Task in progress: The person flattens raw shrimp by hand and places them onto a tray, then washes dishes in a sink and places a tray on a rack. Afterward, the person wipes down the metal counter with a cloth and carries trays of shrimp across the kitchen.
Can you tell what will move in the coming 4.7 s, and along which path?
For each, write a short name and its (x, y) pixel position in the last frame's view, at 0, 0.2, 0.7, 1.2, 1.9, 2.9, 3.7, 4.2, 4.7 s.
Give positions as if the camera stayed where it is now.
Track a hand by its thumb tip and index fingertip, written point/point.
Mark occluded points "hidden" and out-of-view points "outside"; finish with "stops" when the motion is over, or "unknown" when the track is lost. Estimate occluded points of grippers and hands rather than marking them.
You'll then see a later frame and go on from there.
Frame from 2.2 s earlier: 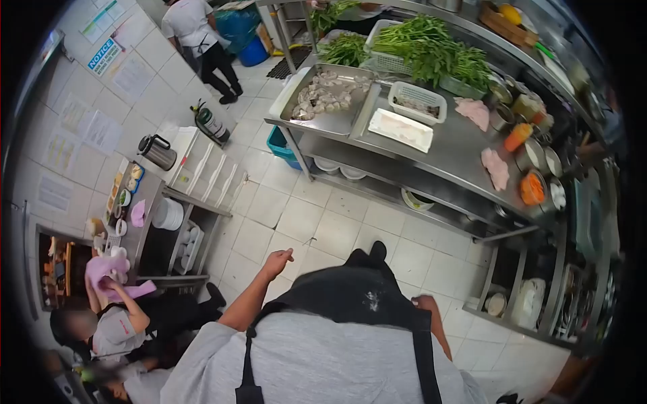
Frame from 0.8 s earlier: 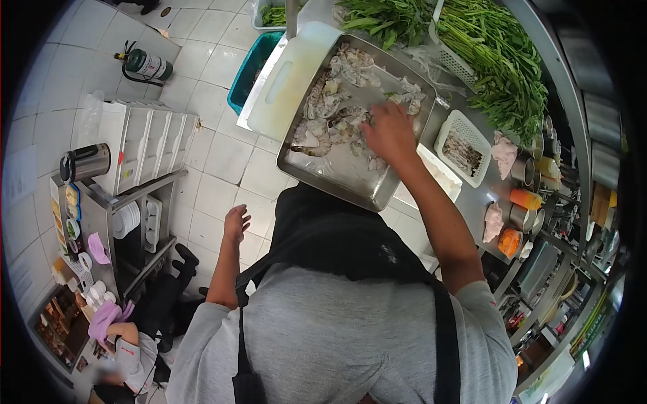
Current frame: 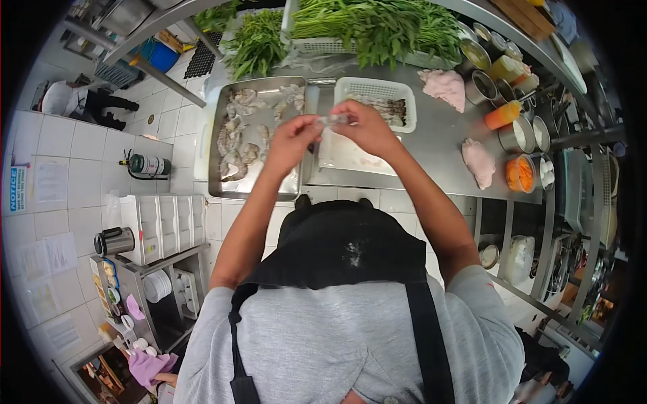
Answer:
raw peeled shrimp: (332, 120) (366, 142) (373, 156) hidden hidden (381, 156) (364, 153) (371, 157) (358, 153)
left hand: (320, 127)/(322, 123) (358, 147)/(359, 138) (367, 163)/(366, 154) (375, 164)/(370, 158) (370, 163)/(370, 157) (375, 159)/(377, 155) (356, 157)/(358, 155) (367, 159)/(369, 157) (354, 155)/(357, 151)
right hand: (334, 126)/(333, 115) (375, 150)/(375, 138) (383, 163)/(381, 156) (381, 163)/(386, 165) (379, 161)/(378, 159) (394, 164)/(390, 158) (373, 158)/(371, 156) (375, 159)/(376, 156) (362, 156)/(365, 153)

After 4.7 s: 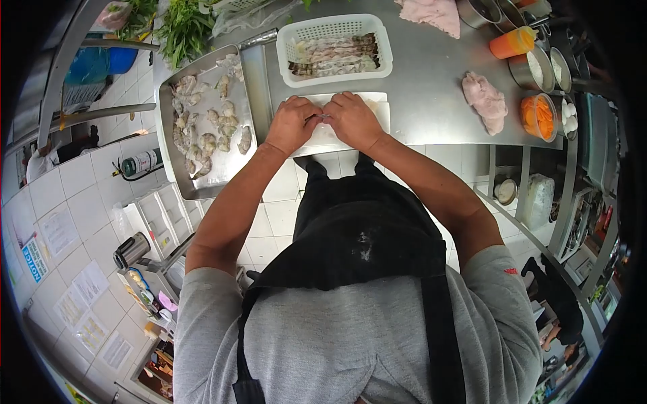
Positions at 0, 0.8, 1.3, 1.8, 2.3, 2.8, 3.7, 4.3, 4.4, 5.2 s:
raw peeled shrimp: (321, 117) (313, 116) (328, 116) (344, 117) (340, 118) (322, 119) (329, 45) (313, 54) (312, 53) hidden
left hand: (317, 119)/(319, 114) (308, 118)/(309, 115) (304, 117)/(305, 118) (342, 123)/(340, 112) (330, 123)/(332, 114) (305, 124)/(307, 116) (301, 58)/(304, 53) (280, 72)/(281, 62) (239, 78)/(237, 64) (198, 106)/(197, 110)
right hand: (327, 120)/(329, 115) (318, 119)/(319, 117) (318, 121)/(320, 120) (360, 122)/(359, 117) (360, 122)/(358, 116) (337, 118)/(338, 117) (360, 43)/(354, 40) (346, 53)/(331, 50) (344, 49)/(328, 41) (252, 122)/(244, 106)

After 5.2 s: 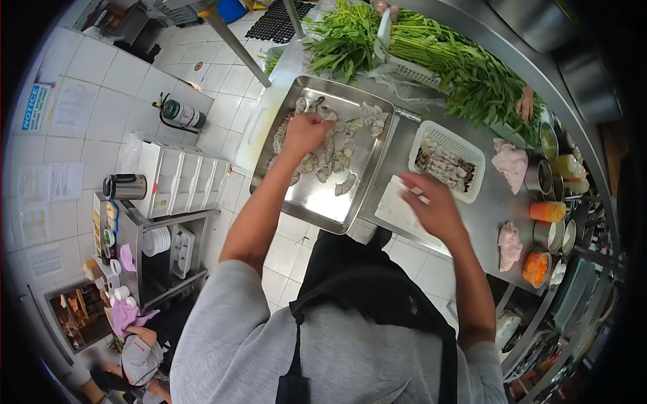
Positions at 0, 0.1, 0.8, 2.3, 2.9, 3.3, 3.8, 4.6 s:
raw peeled shrimp: (330, 131) (337, 141) (422, 193) (434, 218) (432, 217) (418, 211) (423, 212) (411, 206)
left hand: (332, 129)/(324, 128) (330, 128)/(331, 137) (417, 204)/(410, 194) (431, 221)/(435, 217) (432, 221)/(434, 219) (413, 211)/(416, 208) (417, 216)/(422, 210) (407, 207)/(409, 205)
right hand: (404, 192)/(402, 175) (349, 158)/(351, 139) (428, 207)/(425, 189) (441, 225)/(441, 217) (442, 226)/(440, 222) (423, 216)/(424, 213) (429, 218)/(429, 214) (413, 212)/(416, 207)

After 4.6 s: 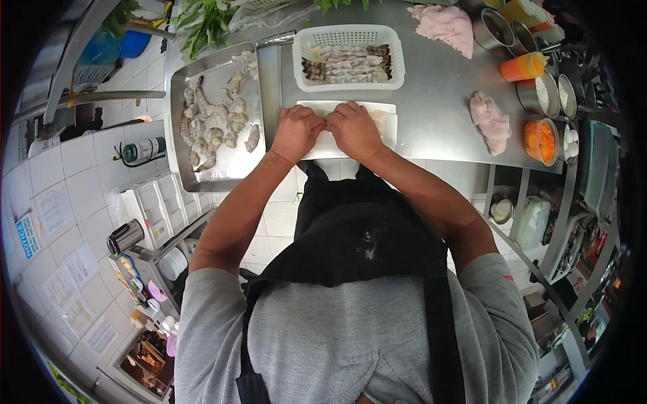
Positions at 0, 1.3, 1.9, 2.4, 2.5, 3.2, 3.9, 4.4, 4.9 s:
raw peeled shrimp: (325, 124) (330, 124) (329, 124) (330, 123) (330, 123) (345, 49) (335, 53) hidden hidden
left hand: (321, 127)/(322, 124) (313, 127)/(313, 121) (313, 129)/(314, 121) (314, 129)/(313, 123) (314, 129)/(313, 123) (313, 57)/(314, 55) (304, 66)/(316, 45) (202, 105)/(193, 104) (199, 116)/(200, 119)
right hand: (330, 129)/(331, 122) (346, 129)/(349, 123) (350, 125)/(350, 121) (357, 126)/(355, 119) (360, 128)/(359, 120) (379, 50)/(370, 49) (360, 56)/(352, 56) (327, 60)/(319, 51) (211, 133)/(202, 120)

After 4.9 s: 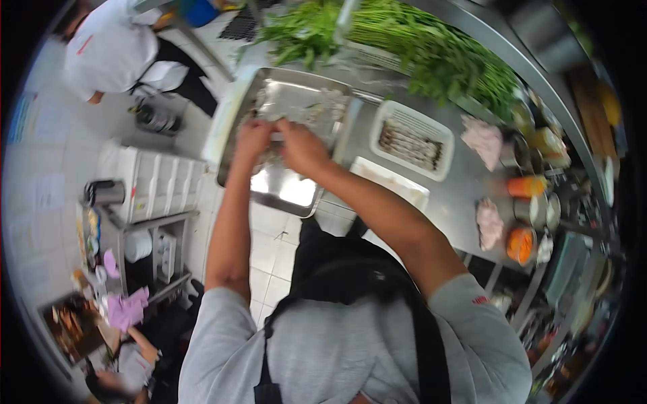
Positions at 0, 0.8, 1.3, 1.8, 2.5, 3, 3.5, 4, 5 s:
raw peeled shrimp: (275, 134) (396, 187) (401, 188) (398, 191) (394, 188) (386, 187) (381, 186) (395, 193) (390, 191)
left hand: (273, 122)/(269, 126) (384, 188)/(388, 181) (396, 194)/(398, 193) (392, 193)/(394, 189) (386, 187)/(389, 184) (379, 189)/(381, 186) (374, 189)/(376, 186) (389, 192)/(393, 190) (371, 185)/(371, 181)
right hand: (283, 146)/(281, 129) (403, 196)/(406, 187) (407, 197)/(404, 192) (402, 196)/(403, 191) (399, 192)/(400, 190) (393, 194)/(391, 189) (386, 194)/(386, 190) (400, 196)/(400, 194) (409, 201)/(410, 195)

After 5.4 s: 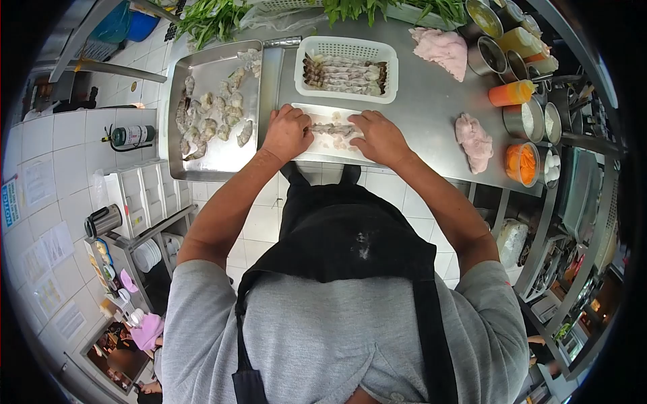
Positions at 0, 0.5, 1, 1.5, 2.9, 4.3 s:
raw peeled shrimp: (330, 128) (331, 130) (345, 60) (335, 63) hidden hidden
raw peeled shrimp: hidden hidden hidden hidden (327, 127) (340, 133)
left hand: (306, 132)/(306, 128) (306, 131)/(305, 127) (320, 62)/(324, 57) (215, 74)/(213, 64) (312, 123)/(291, 107) (335, 137)/(336, 132)
right hand: (356, 136)/(355, 128) (353, 138)/(352, 129) (369, 61)/(364, 57) (362, 67)/(356, 55) (322, 131)/(321, 124) (352, 138)/(349, 137)

